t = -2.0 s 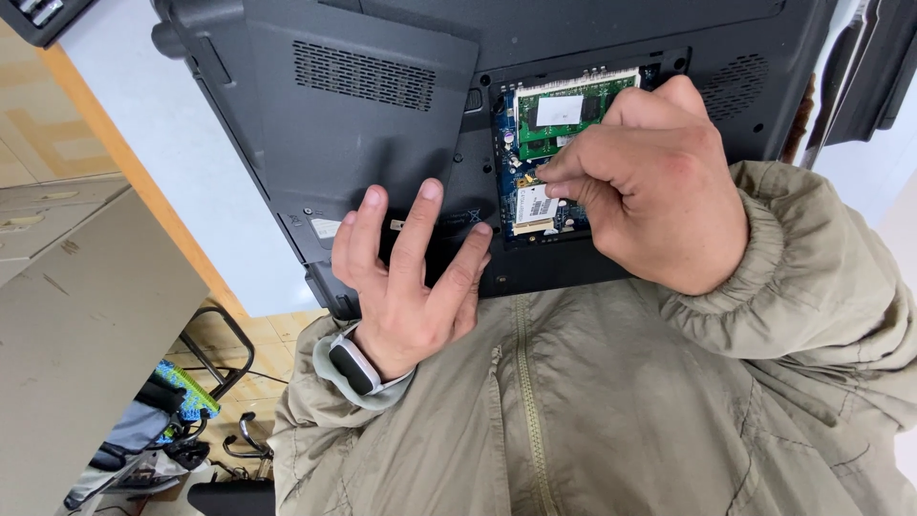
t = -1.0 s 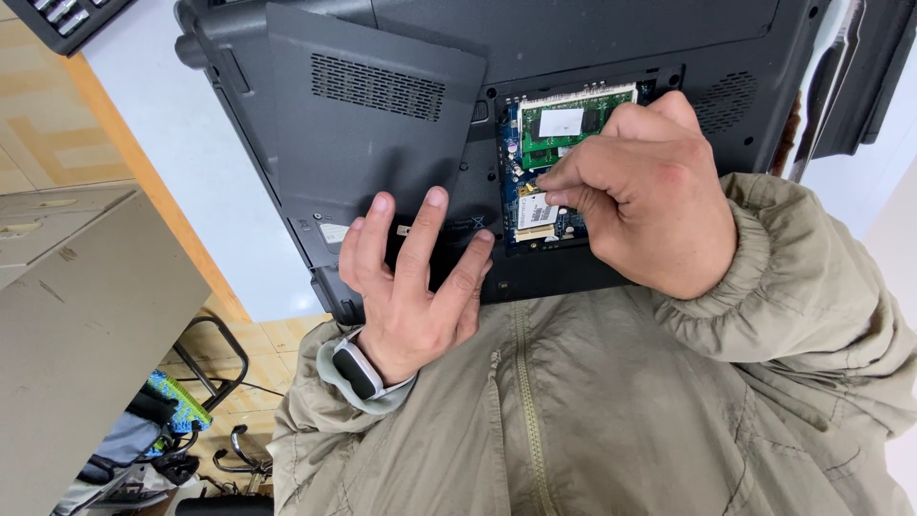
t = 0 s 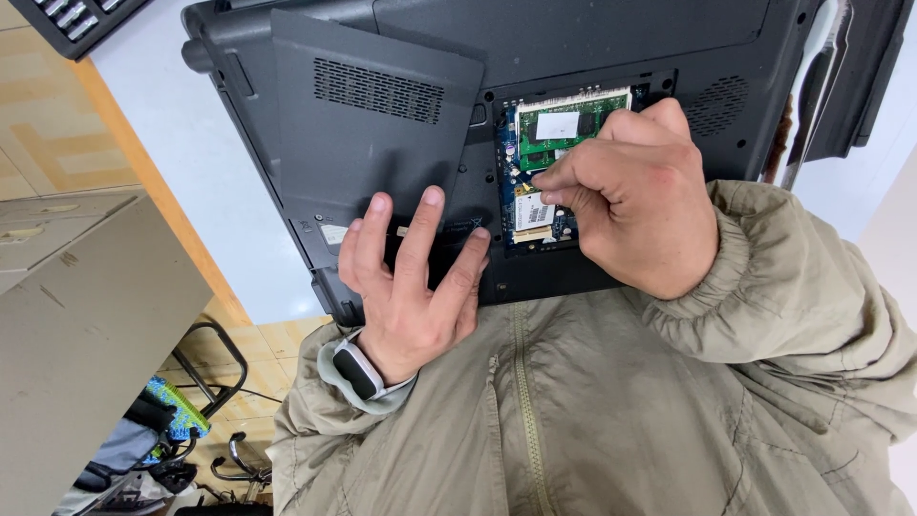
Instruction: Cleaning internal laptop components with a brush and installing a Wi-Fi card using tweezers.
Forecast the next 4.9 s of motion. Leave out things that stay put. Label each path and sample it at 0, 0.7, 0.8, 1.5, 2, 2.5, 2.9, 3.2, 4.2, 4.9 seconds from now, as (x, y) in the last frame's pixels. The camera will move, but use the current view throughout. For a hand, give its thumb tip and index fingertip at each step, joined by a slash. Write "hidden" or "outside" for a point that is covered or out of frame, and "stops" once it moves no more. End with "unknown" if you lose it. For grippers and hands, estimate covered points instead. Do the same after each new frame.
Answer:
small Wi-Fi card with white label: (532, 209) (532, 209) (531, 209) (532, 210) (534, 209) (532, 207) (531, 199) (525, 189) (520, 159) (515, 158)
left hand: (476, 256)/(481, 235) (474, 258)/(481, 237) (473, 259)/(479, 235) (476, 260)/(480, 236) (478, 261)/(482, 233) (475, 257)/(479, 228) (463, 253)/(480, 226) (487, 254)/(501, 215) (503, 208)/(510, 186) (497, 213)/(505, 181)
right hand: (538, 178)/(545, 189) (538, 177)/(546, 187) (537, 177)/(546, 189) (546, 170)/(548, 192) (575, 163)/(560, 198) (595, 170)/(554, 193) (599, 162)/(556, 187) (582, 147)/(552, 177) (551, 123)/(534, 157) (558, 120)/(516, 147)

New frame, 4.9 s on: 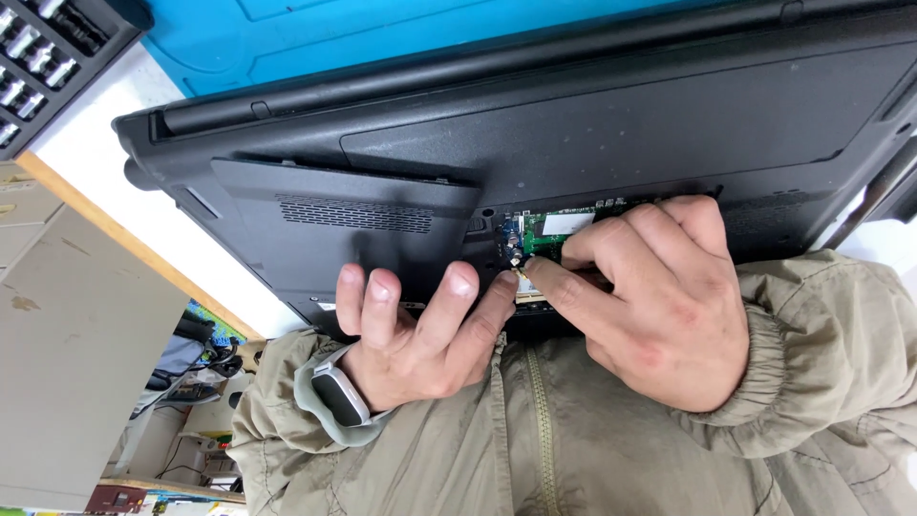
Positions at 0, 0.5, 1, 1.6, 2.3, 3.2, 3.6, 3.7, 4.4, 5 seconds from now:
small Wi-Fi card with white label: (527, 285) (529, 295) (531, 292) (526, 293) (528, 296) (526, 303) (524, 300) (522, 300) (524, 305) (623, 347)
left hand: (505, 307)/(516, 274) (504, 313)/(513, 276) (502, 316)/(517, 282) (493, 314)/(508, 276) (483, 319)/(503, 281) (473, 324)/(495, 283) (470, 322)/(496, 282) (470, 321)/(493, 283) (469, 326)/(496, 288) (504, 361)/(504, 321)
right hand: (580, 251)/(530, 261) (566, 267)/(533, 260) (567, 272)/(539, 260) (569, 264)/(535, 271) (576, 261)/(539, 277) (563, 269)/(541, 285) (564, 268)/(541, 286) (557, 263)/(542, 287) (553, 274)/(543, 291) (651, 331)/(647, 315)

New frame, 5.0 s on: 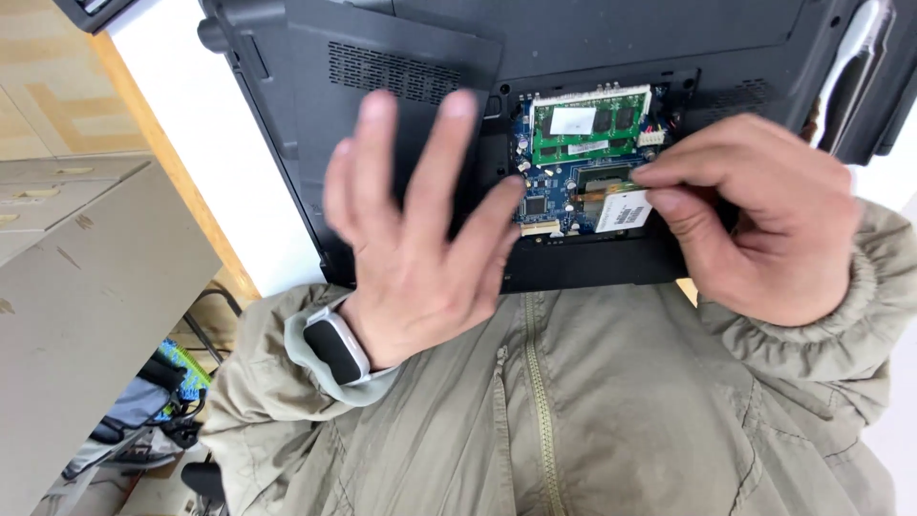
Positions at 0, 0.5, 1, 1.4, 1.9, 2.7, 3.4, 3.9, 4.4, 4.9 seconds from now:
small Wi-Fi card with white label: (623, 208) (562, 231) (551, 220) (557, 221) (584, 217) (587, 220) (599, 223) (615, 230) (588, 237) (543, 212)
left hand: (516, 211)/(516, 184) (529, 146)/(512, 200) (555, 140)/(525, 179) (548, 137)/(524, 186) (529, 137)/(501, 190) (539, 146)/(507, 189) (551, 110)/(631, 37) (559, 144)/(515, 193) (556, 122)/(519, 173) (547, 152)/(576, 86)
right hand: (647, 179)/(642, 175) (587, 211)/(586, 205) (579, 200)/(578, 189) (584, 197)/(573, 195) (615, 195)/(604, 191) (616, 201)/(607, 194) (634, 204)/(626, 200) (653, 215)/(649, 209) (618, 224)/(614, 218) (572, 192)/(569, 196)

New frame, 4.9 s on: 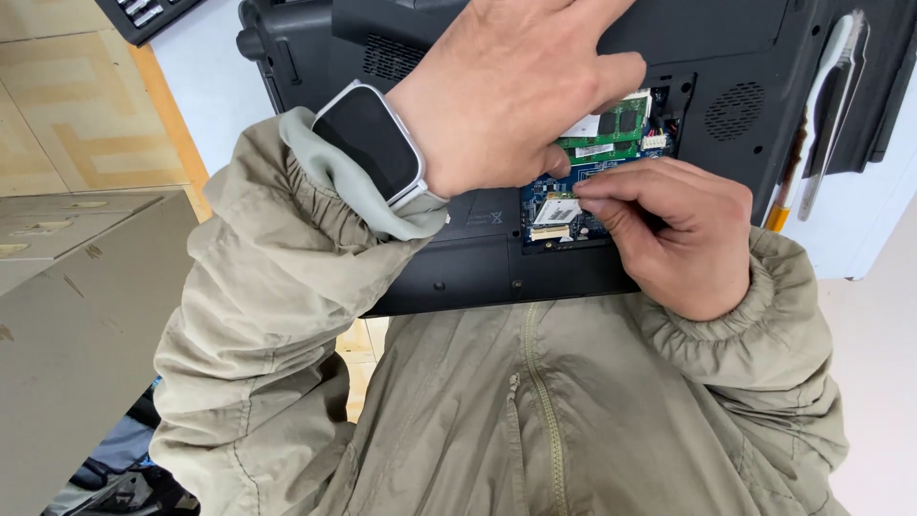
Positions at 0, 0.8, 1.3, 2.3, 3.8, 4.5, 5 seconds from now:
left hand: (558, 158)/(585, 91) (559, 126)/(566, 93) (569, 123)/(567, 90) (564, 127)/(566, 90) (548, 125)/(560, 97) (484, 135)/(487, 157) (522, 149)/(497, 180)
right hand: (584, 190)/(581, 193) (578, 170)/(566, 182) (572, 175)/(566, 182) (572, 170)/(562, 178) (573, 170)/(557, 175) stops

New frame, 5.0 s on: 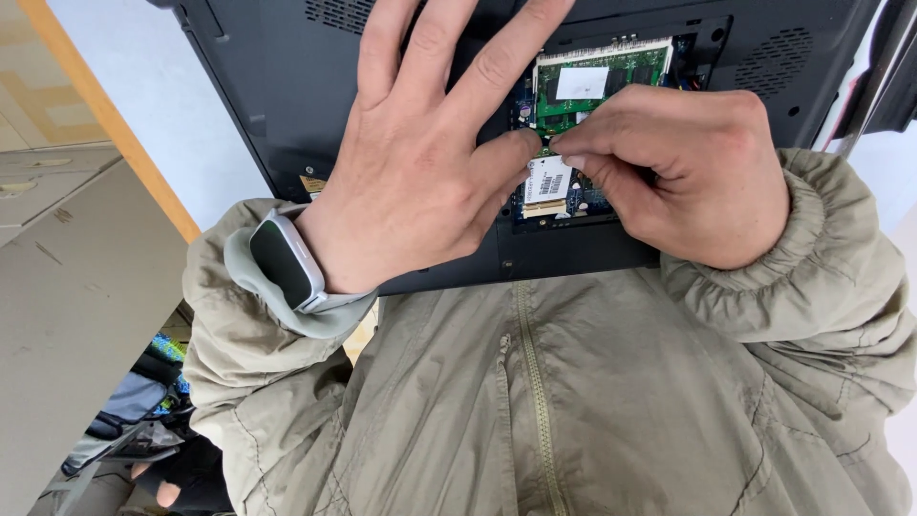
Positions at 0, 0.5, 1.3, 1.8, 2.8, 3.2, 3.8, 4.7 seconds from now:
left hand: (521, 116)/(491, 157) (525, 121)/(486, 165) (536, 114)/(485, 162) (548, 111)/(497, 155) (535, 100)/(494, 148) (540, 110)/(499, 155) (545, 108)/(501, 152) (547, 130)/(501, 167)
right hand: (574, 141)/(557, 148) (571, 144)/(560, 146) (575, 142)/(559, 144) (573, 139)/(564, 149) (568, 144)/(560, 151) (573, 153)/(561, 151) (562, 163)/(567, 161) (572, 166)/(560, 148)

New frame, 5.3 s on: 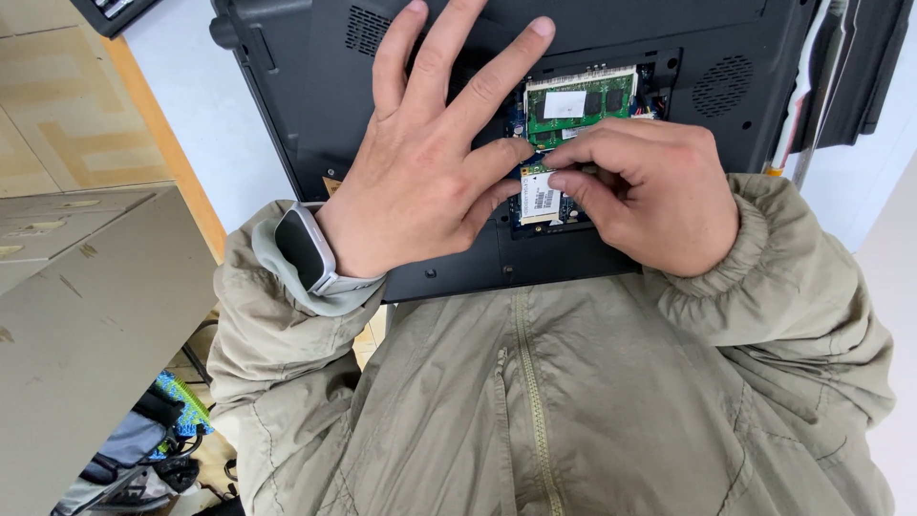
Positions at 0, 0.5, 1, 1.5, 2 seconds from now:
small Wi-Fi card with white label: (539, 192) (538, 178) (545, 167) (539, 166) (538, 161)
left hand: (515, 165)/(512, 157) (519, 121)/(506, 159) (320, 4)/outside outside (181, 28)/(185, 98)
right hand: (549, 170)/(550, 166) (548, 153)/(550, 151) (559, 152)/(562, 143) (567, 145)/(560, 154) (558, 145)/(557, 147)

